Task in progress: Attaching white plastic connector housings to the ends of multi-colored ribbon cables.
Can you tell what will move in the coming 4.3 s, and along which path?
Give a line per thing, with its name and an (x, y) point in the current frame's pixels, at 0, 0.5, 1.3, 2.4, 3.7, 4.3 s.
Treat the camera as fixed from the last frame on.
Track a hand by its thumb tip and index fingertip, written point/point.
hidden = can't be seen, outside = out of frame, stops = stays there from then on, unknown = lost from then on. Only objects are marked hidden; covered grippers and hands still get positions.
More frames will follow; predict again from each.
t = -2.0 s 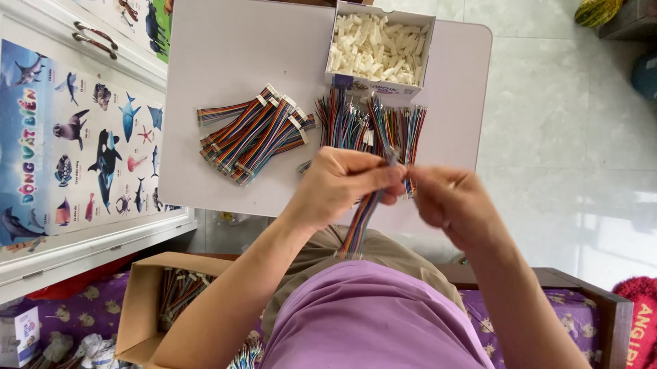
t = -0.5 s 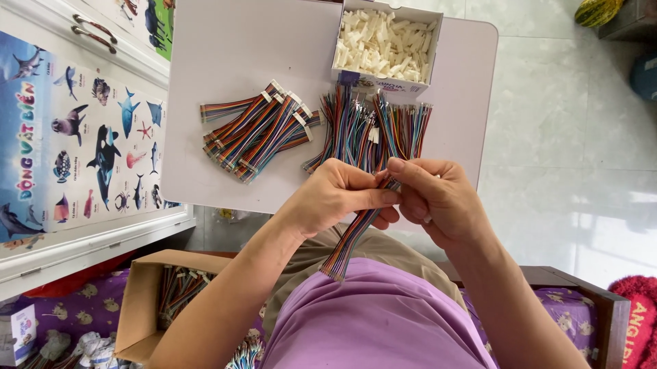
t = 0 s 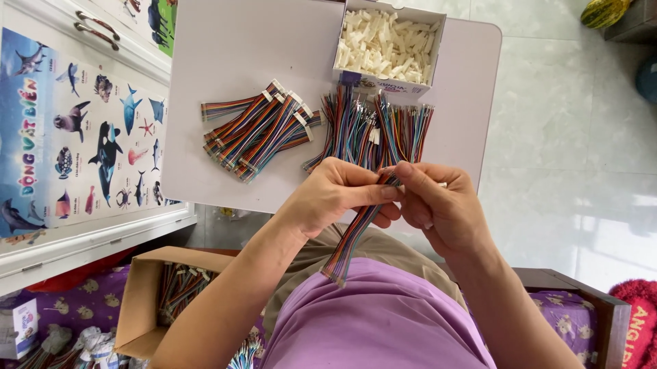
multi-colored ribbon cable: (358, 224) (364, 229) (366, 223) (360, 211) (338, 218) (337, 217)
bunch of white connector housings: (441, 186) hidden hidden (424, 198) (438, 215) (440, 210)
left hand: (390, 190)/(399, 191) (397, 196)/(405, 198) (400, 189)/(406, 194) (389, 182)/(399, 185) (386, 203)/(385, 213) (385, 203)/(385, 209)
right hand: (409, 166)/(390, 178) (401, 175)/(382, 180) (401, 170)/(388, 172) (419, 173)/(404, 162) (411, 193)/(398, 186) (409, 196)/(397, 189)

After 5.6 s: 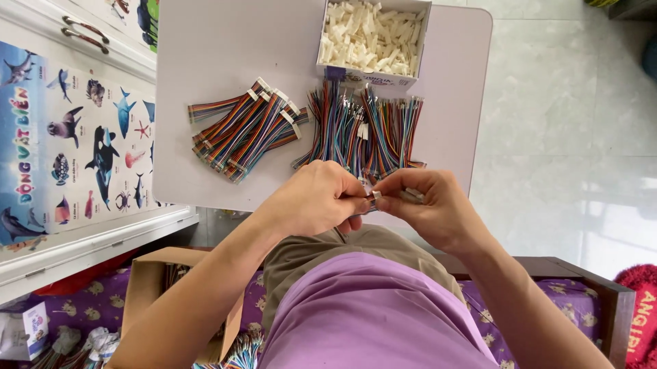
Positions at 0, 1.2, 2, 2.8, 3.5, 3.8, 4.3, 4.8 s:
multi-colored ribbon cable: (361, 205) (266, 131) stops
multi-colored ribbon cable: hidden hidden (393, 123) (357, 137) (373, 219) (365, 216) (363, 228) (343, 222)
white plastic connector housing: (376, 199) (283, 93) stops
bunch of white connector housings: (413, 195) hidden (419, 219) (428, 210) (436, 203) (434, 207) (428, 210) (416, 211)
left hand: (366, 205)/(365, 212) (366, 167)/(365, 168) (392, 173)/(391, 171) (373, 152)/(386, 150) (395, 184)/(404, 183) (386, 183)/(394, 181) (386, 193)/(395, 190) (376, 175)/(386, 181)
right hand: (378, 202)/(376, 196) (401, 193)/(425, 190) (403, 192)/(407, 210) (390, 194)/(378, 201) (414, 146)/(390, 163) (402, 156)/(384, 163) (397, 158)/(376, 168) (394, 155)/(378, 164)

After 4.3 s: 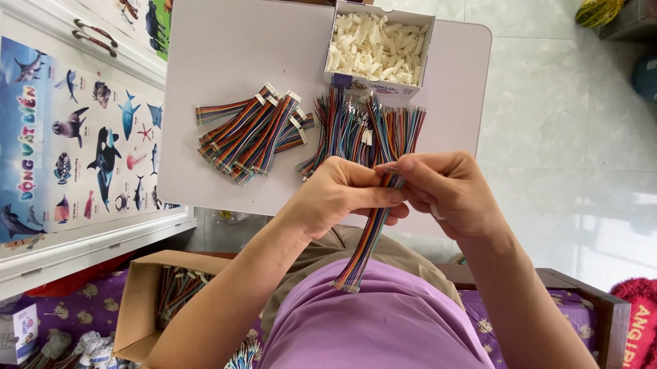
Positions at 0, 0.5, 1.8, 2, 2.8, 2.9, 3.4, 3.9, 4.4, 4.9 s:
multi-colored ribbon cable: (372, 228) (351, 222) (325, 221) stops
bunch of white connector housings: (435, 211) (422, 213) (430, 222) (431, 222) (433, 219) (433, 220) (433, 220) (435, 221) (427, 196) (427, 193)
left hand: (395, 194)/(403, 191) (384, 177)/(394, 183) (371, 208)/(373, 216) (371, 207)/(372, 216) (372, 206)/(372, 214) (373, 209)/(373, 216) (372, 208)/(373, 214) (374, 209)/(373, 215) (373, 211)/(372, 217) (376, 206)/(372, 213)
right hand: (406, 160)/(384, 170) (401, 159)/(385, 167) (399, 201)/(385, 197) (401, 201)/(388, 195) (400, 199)/(390, 192) (399, 199)/(387, 193) (399, 197)/(386, 193) (397, 200)/(387, 194) (391, 202)/(382, 195) (395, 198)/(385, 194)

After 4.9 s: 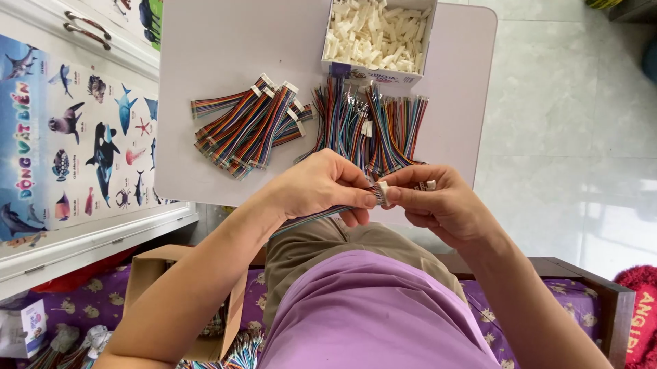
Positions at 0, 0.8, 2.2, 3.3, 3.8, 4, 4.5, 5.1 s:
multi-colored ribbon cable: (322, 213) (368, 186) (268, 123) stops
multi-colored ribbon cable: hidden hidden (407, 146) (371, 121) (356, 146) (364, 159) (364, 217) (361, 215)
white plastic connector housing: (383, 194) (380, 187) (289, 86) stops
bunch of white connector housings: (427, 186) (423, 185) (441, 211) (425, 195) (429, 193) (431, 192) stops
left hand: (374, 199)/(371, 206) (372, 190)/(368, 203) (397, 169)/(413, 164) (399, 165)/(407, 163) (335, 97)/(356, 99) (362, 114)/(376, 115) (389, 179)/(398, 182) (388, 180)/(395, 181)
right hand: (394, 191)/(383, 187) (383, 186)/(379, 183) (419, 179)/(418, 186) (394, 180)/(387, 196) (374, 209)/(367, 213) (374, 222)/(363, 222) (412, 139)/(390, 161) (410, 142)/(403, 169)

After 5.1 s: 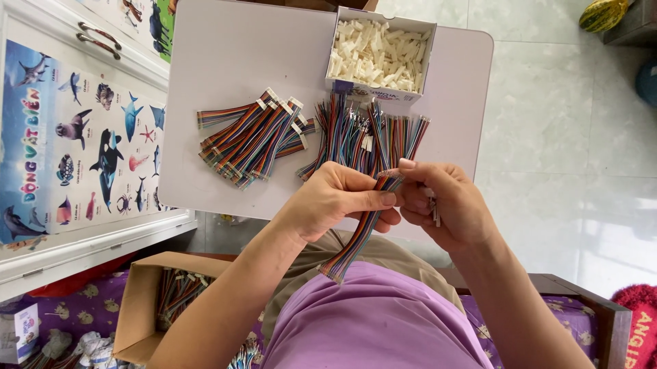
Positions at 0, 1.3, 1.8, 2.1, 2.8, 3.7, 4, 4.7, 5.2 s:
multi-colored ribbon cable: (362, 230) (347, 228) (350, 228) (350, 227) (336, 224) (334, 218) (335, 221) (336, 223) (331, 221)
bunch of white connector housings: (434, 210) (415, 204) (423, 222) (429, 229) (431, 224) hidden hidden hidden hidden
left hand: (389, 197)/(396, 197) (378, 200)/(386, 207) (382, 201)/(392, 206) (384, 208)/(389, 213) (378, 213)/(377, 224) (376, 208)/(375, 217) (374, 213)/(373, 223) (378, 210)/(378, 220) (375, 211)/(373, 217)
right hand: (410, 160)/(403, 186) (405, 170)/(394, 164) (403, 198)/(387, 186) (401, 201)/(390, 197) (407, 200)/(394, 194) (406, 199)/(394, 194) (406, 206)/(393, 199) (406, 203)/(393, 196) (399, 201)/(389, 196)

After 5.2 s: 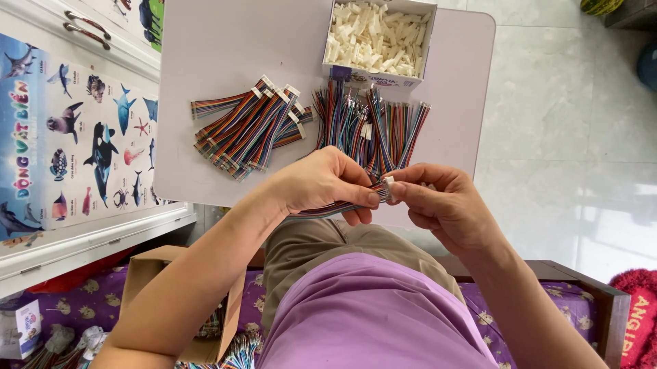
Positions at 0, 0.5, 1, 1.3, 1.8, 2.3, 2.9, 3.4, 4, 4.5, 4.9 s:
multi-colored ribbon cable: (332, 209) (333, 209) (333, 210) (334, 212) (336, 215) (336, 213) (335, 215) (333, 201) (379, 177) (361, 171) (347, 177)
white plastic connector housing: (390, 189) (391, 186) (391, 185) (390, 188) (390, 186) (389, 189) (391, 187) (386, 182) (395, 182) (392, 171) (394, 177)
left hand: (377, 198)/(375, 205) (379, 197)/(377, 203) (379, 194)/(376, 200) (379, 195)/(377, 201) (379, 197)/(376, 204) (383, 196)/(376, 205) (386, 203)/(378, 210) (378, 195)/(370, 203) (387, 187)/(380, 193) (386, 176)/(382, 185) (383, 178)/(379, 190)
right hand: (402, 187)/(391, 182) (400, 184)/(392, 180) (396, 186)/(390, 182) (394, 189)/(389, 183) (394, 185)/(388, 182) (394, 190)/(392, 186) (396, 185)/(391, 183) (392, 182)/(386, 181) (405, 179)/(395, 176) (398, 172)/(392, 168) (400, 174)/(392, 169)

